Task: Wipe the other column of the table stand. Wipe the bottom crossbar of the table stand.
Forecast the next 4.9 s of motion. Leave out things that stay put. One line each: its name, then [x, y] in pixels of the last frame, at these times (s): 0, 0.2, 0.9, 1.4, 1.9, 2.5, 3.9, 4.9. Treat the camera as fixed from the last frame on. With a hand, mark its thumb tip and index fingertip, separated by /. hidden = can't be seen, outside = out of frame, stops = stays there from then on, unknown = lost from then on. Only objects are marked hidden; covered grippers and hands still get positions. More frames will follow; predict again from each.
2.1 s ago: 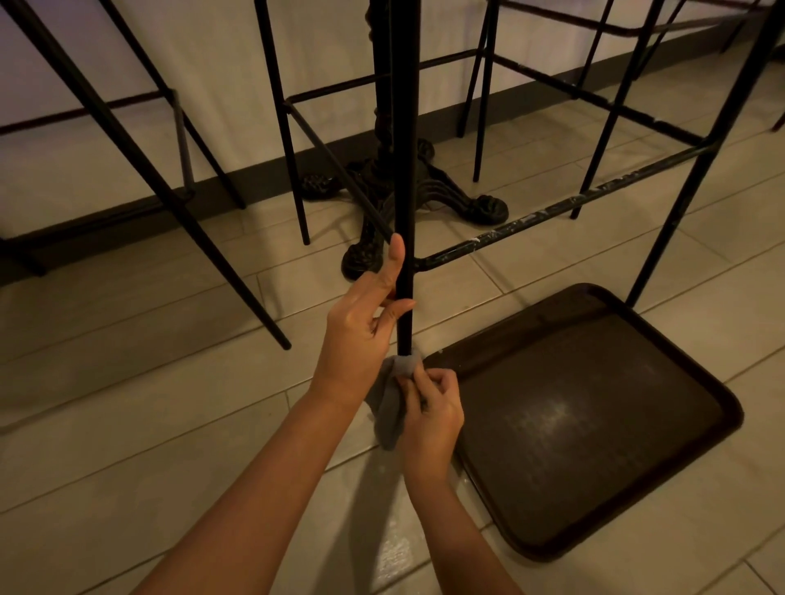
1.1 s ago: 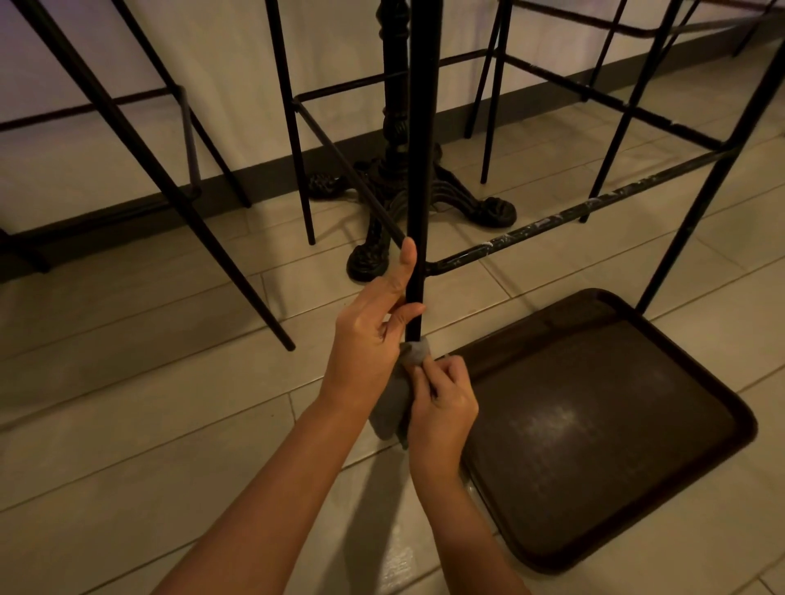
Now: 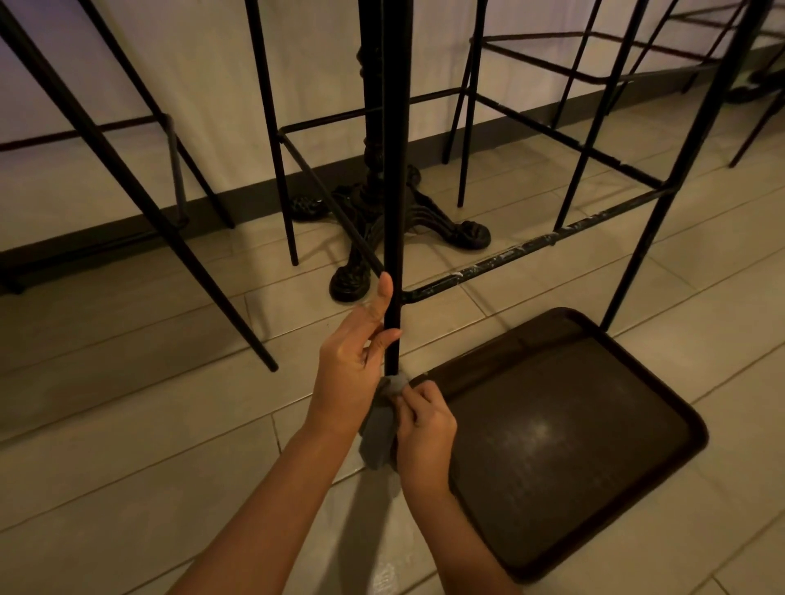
gray cleaning cloth: [381, 423] [392, 412] [422, 300] [470, 290] [472, 284] [497, 275] [543, 260] [539, 262]
left hand: [394, 331]/[393, 270] [398, 327]/[385, 267] [399, 321]/[374, 268] [444, 309]/[434, 267] [447, 297]/[444, 273] [481, 279]/[466, 265] [529, 253]/[520, 243] [519, 256]/[507, 247]
right hand: [400, 394]/[392, 401] [412, 382]/[403, 378] [426, 284]/[422, 272] [511, 231]/[496, 198] [567, 235]/[559, 213] [567, 242]/[555, 220] [582, 239]/[565, 216] [588, 224]/[570, 214]

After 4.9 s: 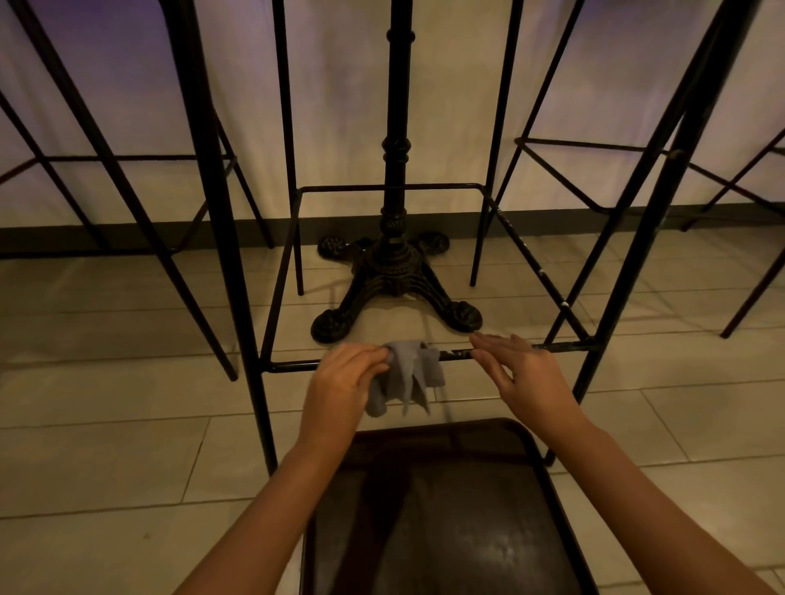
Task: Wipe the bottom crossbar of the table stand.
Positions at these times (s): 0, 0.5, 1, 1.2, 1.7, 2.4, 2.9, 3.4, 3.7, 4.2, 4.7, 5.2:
gray cleaning cloth: [406, 374] [455, 369] [406, 374] [459, 369] [367, 375] [418, 371] [412, 369] [433, 368] [478, 366] [487, 364] [466, 361] [540, 362]
left hand: [383, 363]/[387, 350] [438, 357]/[441, 355] [387, 362]/[391, 354] [440, 360]/[444, 355] [342, 373]/[346, 356] [399, 368]/[398, 354] [389, 364]/[383, 331] [371, 366]/[365, 347] [373, 364]/[369, 346] [382, 360]/[374, 345] [411, 361]/[403, 347] [411, 355]/[404, 346]
right hand: [473, 354]/[470, 338] [487, 332]/[463, 337] [491, 335]/[466, 335] [492, 332]/[464, 341] [492, 337]/[467, 334] [492, 335]/[468, 334] [442, 367]/[430, 330] [438, 377]/[421, 348] [479, 377]/[469, 348] [484, 362]/[467, 348] [445, 371]/[436, 353] [540, 370]/[533, 347]

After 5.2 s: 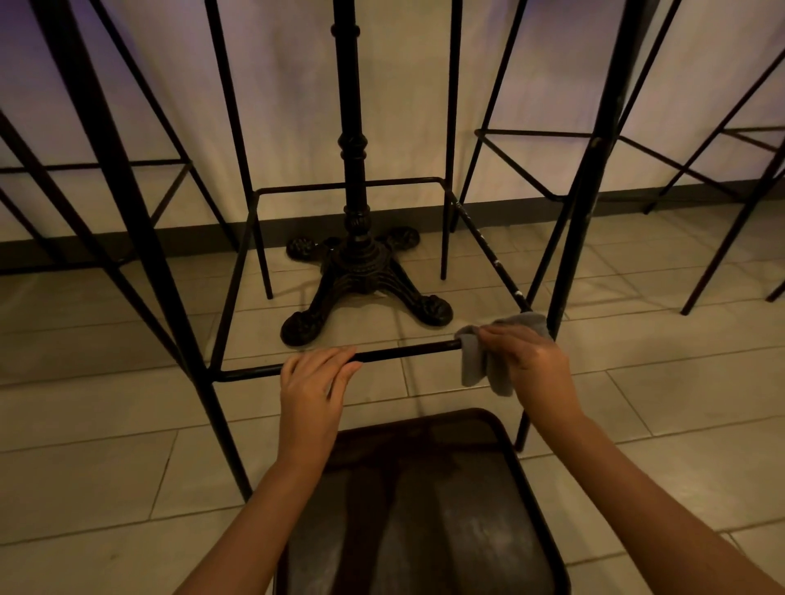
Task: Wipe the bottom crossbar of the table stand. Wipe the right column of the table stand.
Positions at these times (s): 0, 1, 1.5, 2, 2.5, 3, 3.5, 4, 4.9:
gray cleaning cloth: [493, 352] [498, 350] [503, 349] [431, 349] [463, 353] [366, 362] [464, 356] [504, 347] [526, 362]
left hand: [359, 355]/[357, 346] [354, 357]/[358, 346] [352, 355]/[355, 346] [351, 357]/[356, 347] [341, 356]/[348, 344] [302, 360]/[314, 352] [302, 360]/[314, 354] [328, 356]/[334, 354] [429, 337]/[430, 332]
right hand: [494, 360]/[485, 338] [502, 347]/[489, 336] [508, 362]/[499, 337] [399, 370]/[391, 351] [453, 362]/[443, 342] [328, 376]/[316, 369] [460, 368]/[450, 339] [510, 354]/[489, 329] [548, 330]/[538, 320]

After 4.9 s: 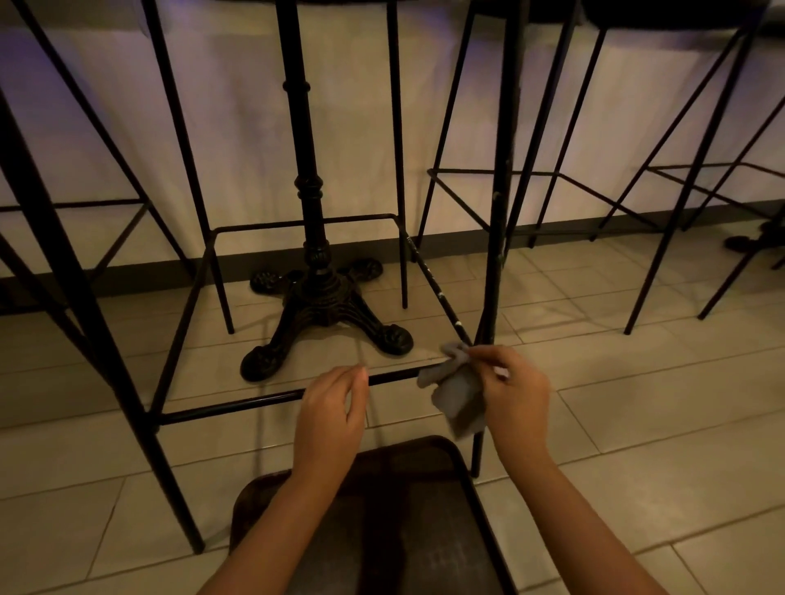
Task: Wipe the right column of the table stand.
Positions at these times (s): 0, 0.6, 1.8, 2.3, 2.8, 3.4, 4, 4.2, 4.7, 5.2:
gray cleaning cloth: [457, 390] [553, 132] [492, 131] [484, 183] [485, 160] [491, 148] [484, 272] [491, 189] [482, 280] [497, 196]
left hand: [364, 371]/[371, 364] [459, 163]/[455, 138] outside outside outside outside [511, 18]/[531, 2] [506, 34]/[527, 21] [500, 49]/[524, 35] [498, 64]/[519, 37]
right hand: [477, 358]/[466, 350] [607, 75]/[612, 56] [522, 72]/[524, 49] [510, 146]/[512, 117] [513, 125]/[516, 98] [519, 107]/[517, 82] [504, 236]/[502, 221] [517, 140]/[511, 128] [503, 249]/[500, 237] [518, 148]/[517, 129]

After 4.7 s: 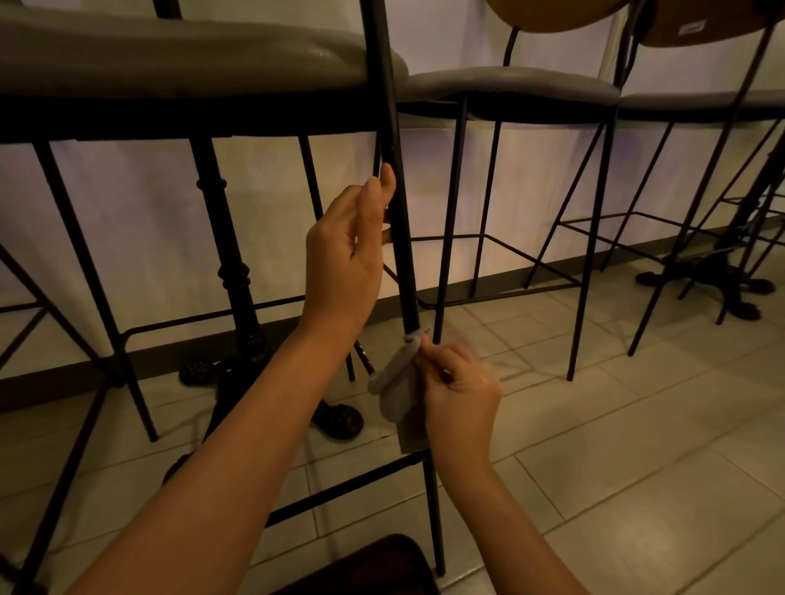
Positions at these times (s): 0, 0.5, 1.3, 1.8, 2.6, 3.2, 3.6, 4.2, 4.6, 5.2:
gray cleaning cloth: [400, 390] [400, 308] [416, 439] [409, 414] [412, 433] [422, 514] [419, 528] [415, 509] [418, 536] [420, 546]
left hand: [373, 187]/[397, 170] [374, 200]/[393, 172] [398, 225]/[411, 216] [387, 264]/[406, 240] [399, 270]/[405, 244] [406, 278]/[407, 254] [395, 296]/[404, 259] [414, 328]/[401, 292] [413, 345]/[403, 308] [404, 363]/[403, 326]
right hand: [418, 354]/[413, 342] [413, 262]/[410, 245] [434, 400]/[424, 389] [432, 381]/[421, 367] [432, 399]/[424, 391] [446, 497]/[437, 490] [437, 504]/[434, 499] [429, 498]/[429, 492] [435, 521]/[434, 516] [439, 534]/[436, 535]

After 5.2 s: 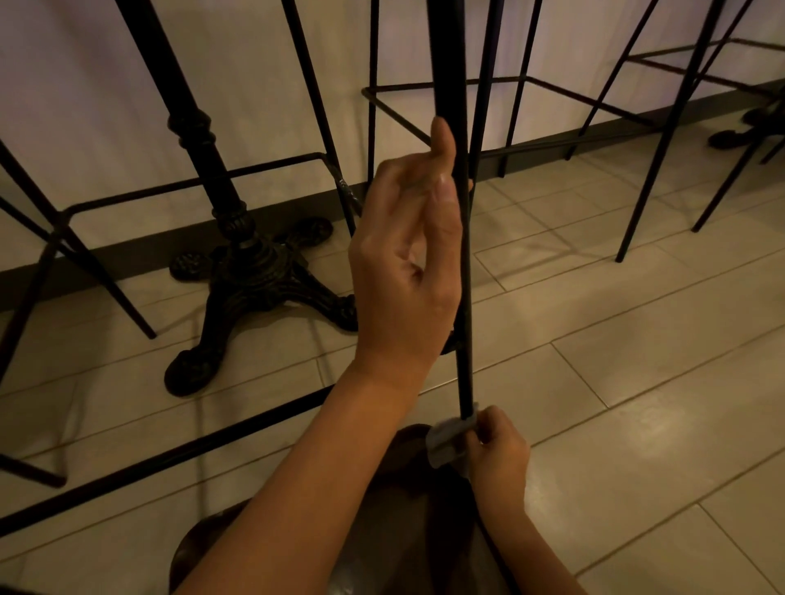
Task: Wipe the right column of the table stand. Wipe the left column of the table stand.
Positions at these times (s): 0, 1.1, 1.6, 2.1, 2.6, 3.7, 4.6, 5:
gray cleaning cloth: [449, 440] [408, 387] [489, 330] [431, 193] [362, 209] [367, 211] [359, 198] [368, 213]
left hand: [436, 183]/[432, 124] [403, 160]/[423, 115] [295, 169]/[336, 145] [401, 175]/[404, 134] [333, 174]/[340, 168] [340, 171]/[333, 169] [343, 170]/[337, 176] [351, 181]/[350, 186]
right hand: [471, 428]/[469, 430] [362, 398]/[367, 369] [519, 292]/[505, 265] [467, 152]/[452, 133] [420, 203]/[414, 164] [375, 260]/[371, 217] [375, 248]/[368, 216] [376, 246]/[367, 220]

